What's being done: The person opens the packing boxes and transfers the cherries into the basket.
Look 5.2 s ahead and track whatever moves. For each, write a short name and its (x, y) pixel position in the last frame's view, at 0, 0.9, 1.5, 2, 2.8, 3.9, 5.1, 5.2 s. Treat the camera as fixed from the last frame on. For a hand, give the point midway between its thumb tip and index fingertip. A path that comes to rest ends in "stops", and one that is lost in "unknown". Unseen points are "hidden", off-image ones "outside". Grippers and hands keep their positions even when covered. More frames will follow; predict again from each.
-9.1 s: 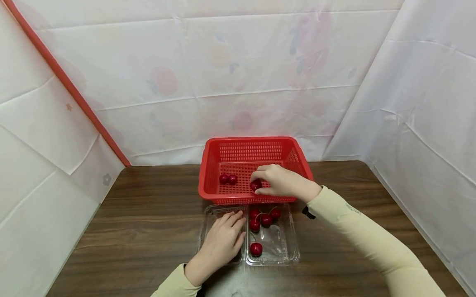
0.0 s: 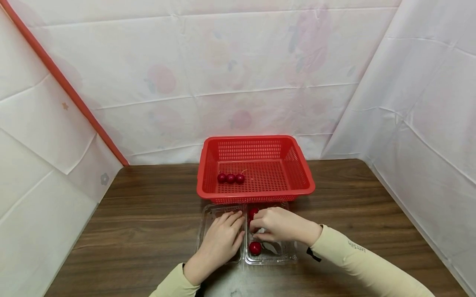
dark red cherry: (255, 248) (255, 248) (257, 246) (258, 247) (259, 244) (266, 222) (267, 210) (267, 208)
right hand: (247, 236) (249, 251) (251, 251) (251, 252) (251, 248) (257, 227) (259, 213) (259, 211)

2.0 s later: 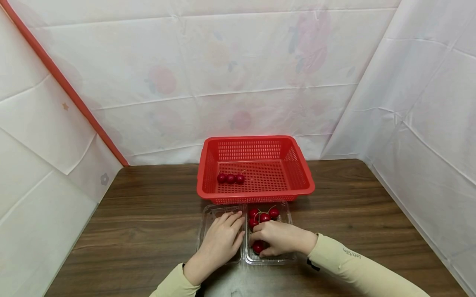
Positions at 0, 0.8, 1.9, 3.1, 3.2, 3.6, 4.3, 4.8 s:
dark red cherry: (258, 247) (259, 244) (266, 222) (267, 210) (267, 208) (269, 201) (266, 191) (264, 186)
right hand: (251, 252) (251, 248) (257, 227) (259, 213) (259, 211) (260, 205) (258, 196) (255, 190)

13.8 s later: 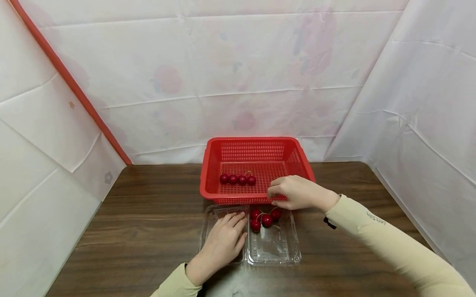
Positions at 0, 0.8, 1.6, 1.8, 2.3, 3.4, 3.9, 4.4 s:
right hand: (266, 203) (269, 218) (271, 215) (270, 213) (268, 215) (266, 221) stops

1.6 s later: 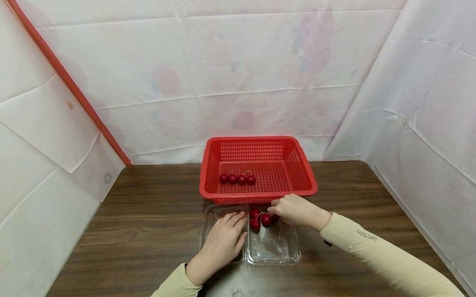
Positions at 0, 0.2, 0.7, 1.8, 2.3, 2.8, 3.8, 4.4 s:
right hand: (271, 214) (269, 212) (268, 214) (265, 221) (265, 224) (267, 223) (269, 223) (271, 221)

